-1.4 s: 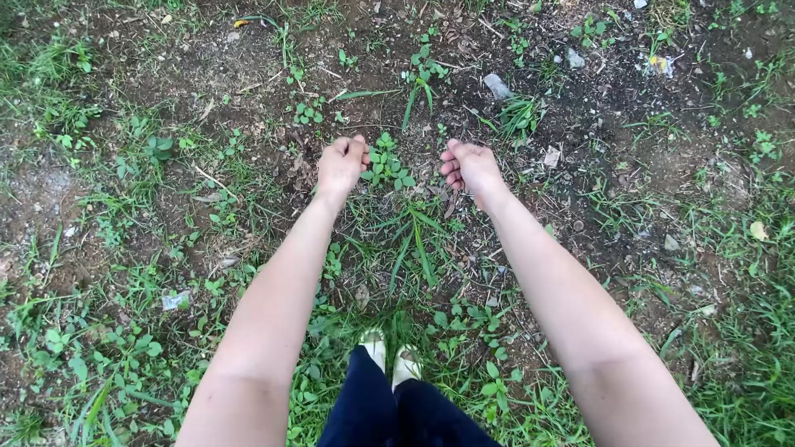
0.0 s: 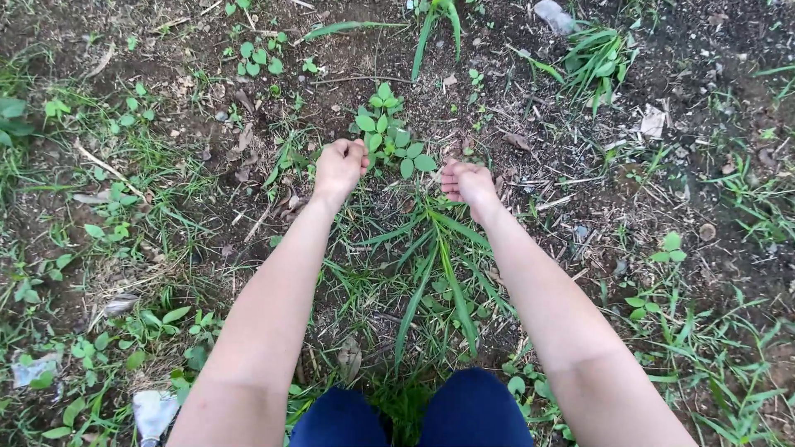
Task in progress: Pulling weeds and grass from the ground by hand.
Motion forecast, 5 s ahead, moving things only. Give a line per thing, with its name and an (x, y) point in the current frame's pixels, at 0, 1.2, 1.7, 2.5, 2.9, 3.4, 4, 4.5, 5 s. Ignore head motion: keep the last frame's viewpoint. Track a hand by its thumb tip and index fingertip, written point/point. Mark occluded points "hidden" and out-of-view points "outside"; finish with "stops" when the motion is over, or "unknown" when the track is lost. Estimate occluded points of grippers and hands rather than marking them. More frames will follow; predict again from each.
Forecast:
clump of long-bladed green grass: (437, 242) (435, 237) (437, 245) (444, 253) (443, 246) (440, 251) (430, 252) (398, 248) (405, 247)
left hand: (358, 144)/(366, 152) (374, 157)/(379, 165) (367, 174)/(374, 177) (368, 191)/(375, 193) (376, 192)/(382, 194) (382, 192)/(387, 194) (382, 195)/(385, 197) (396, 201)/(399, 210) (403, 207)/(408, 209)
right hand: (451, 160)/(443, 172) (423, 197)/(424, 203) (431, 203)/(426, 206) (441, 217)/(438, 215) (435, 206)/(437, 209) (426, 211)/(429, 214) (420, 209)/(424, 216) (400, 215)/(395, 219) (429, 211)/(449, 208)

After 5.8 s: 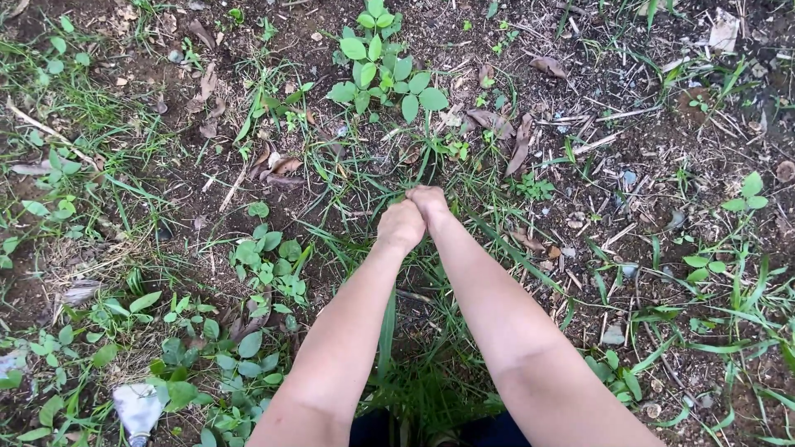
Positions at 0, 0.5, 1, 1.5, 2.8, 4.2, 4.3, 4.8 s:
clump of long-bladed green grass: (410, 236) (417, 228) (387, 179) (343, 179) (408, 175) (441, 175) (441, 176) (440, 183)
left hand: (413, 212)/(412, 216) (409, 209)/(406, 209) (393, 178)/(390, 186) (349, 205)/(355, 183) (420, 142)/(419, 130) (394, 170)/(378, 180) (381, 174)/(376, 180) (380, 179)/(378, 180)
right hand: (407, 191)/(405, 193) (406, 186)/(401, 187) (401, 127)/(395, 133) (447, 92)/(431, 103) (424, 95)/(414, 112) (428, 100)/(419, 107) (430, 102)/(423, 109) (431, 114)/(423, 119)

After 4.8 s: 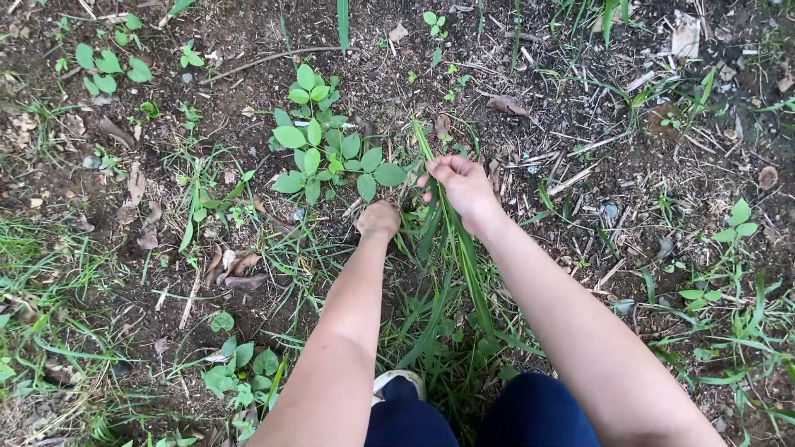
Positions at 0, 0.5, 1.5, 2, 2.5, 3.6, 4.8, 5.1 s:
clump of long-bladed green grass: (452, 228) (451, 232) (452, 239) (454, 245) (453, 257) outside hidden hidden
left hand: (387, 211)/(385, 211) (396, 215)/(388, 215) (383, 191)/(385, 198) (391, 182)/(388, 185) (401, 187)/(407, 184) outside unknown
right hand: (432, 163)/(425, 169) (436, 168)/(427, 173) (436, 176)/(429, 184) (436, 178)/(429, 183) (437, 187)/(431, 187) unknown

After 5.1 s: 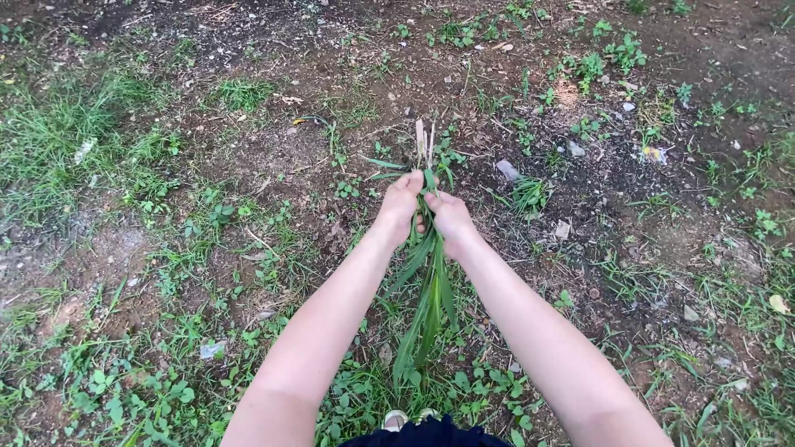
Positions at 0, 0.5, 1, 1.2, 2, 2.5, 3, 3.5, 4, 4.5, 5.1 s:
clump of long-bladed green grass: (429, 248) (430, 237) (427, 218) (433, 222) (477, 210) (516, 186) (534, 181) (541, 191) (535, 205) (514, 209) (497, 233)
left hand: (417, 174)/(432, 180) (424, 173)/(429, 182) (431, 167)/(436, 164) (430, 169)/(440, 169) (470, 154)/(465, 153) (456, 132)/(444, 135) (454, 136)/(446, 139) (463, 139)/(455, 136) (457, 143)/(449, 140) (453, 140)/(446, 133) (448, 143)/(444, 137)
right hand: (428, 195)/(418, 199) (422, 203)/(417, 202) (431, 195)/(423, 183) (431, 191)/(422, 187) (489, 160)/(484, 167) (542, 128)/(538, 140) (564, 117)/(561, 128) (569, 127)/(563, 134) (559, 142)/(558, 146) (532, 148)/(532, 150) (510, 173)/(510, 175)

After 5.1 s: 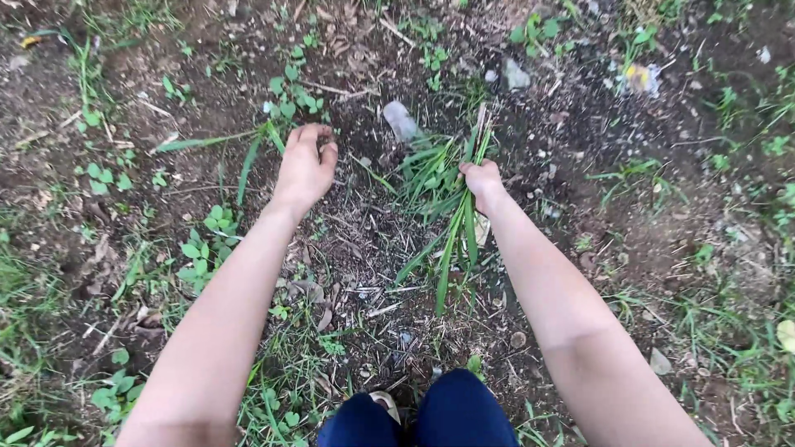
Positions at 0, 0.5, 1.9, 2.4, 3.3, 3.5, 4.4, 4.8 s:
clump of long-bladed green grass: (457, 201) (451, 203) (431, 211) stops
left hand: (330, 146)/(323, 130) (320, 171)/(312, 158) (371, 197)/(331, 155) (343, 203)/(294, 162) (175, 354)/(137, 300) (165, 362)/(135, 321) outside/(126, 413) outside
right hand: (462, 164)/(463, 165) (457, 172)/(458, 174) (443, 176)/(448, 177) (442, 165)/(457, 158) (441, 247)/(431, 227) (470, 262)/(450, 249) (558, 296)/(558, 254) (548, 343)/(552, 315)

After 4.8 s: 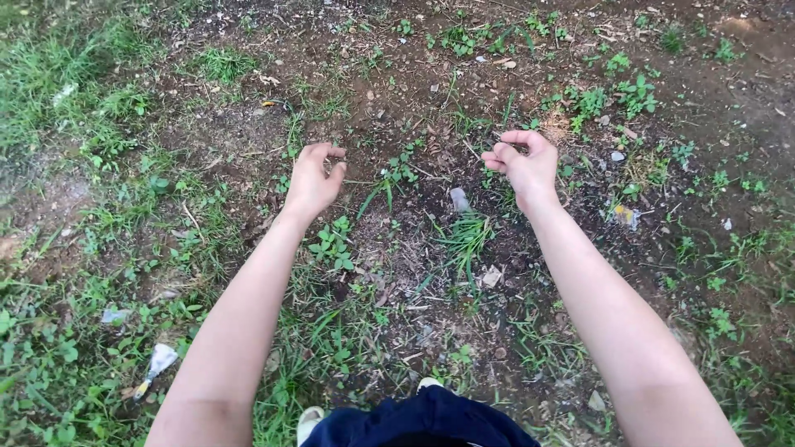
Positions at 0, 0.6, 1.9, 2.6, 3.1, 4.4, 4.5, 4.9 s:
left hand: (341, 166)/(340, 152) (291, 189)/(303, 173) (289, 232)/(291, 220) (267, 208)/(270, 206) (271, 209)/(274, 206) (320, 197)/(320, 194) (322, 200)/(321, 197) (325, 214)/(325, 211)
right hand: (501, 144)/(503, 136) (451, 173)/(449, 171) (424, 212)/(420, 210) (387, 220)/(383, 217) (379, 225)/(375, 223) (379, 208)/(375, 209) (378, 211)/(374, 212) (369, 236)/(368, 237)

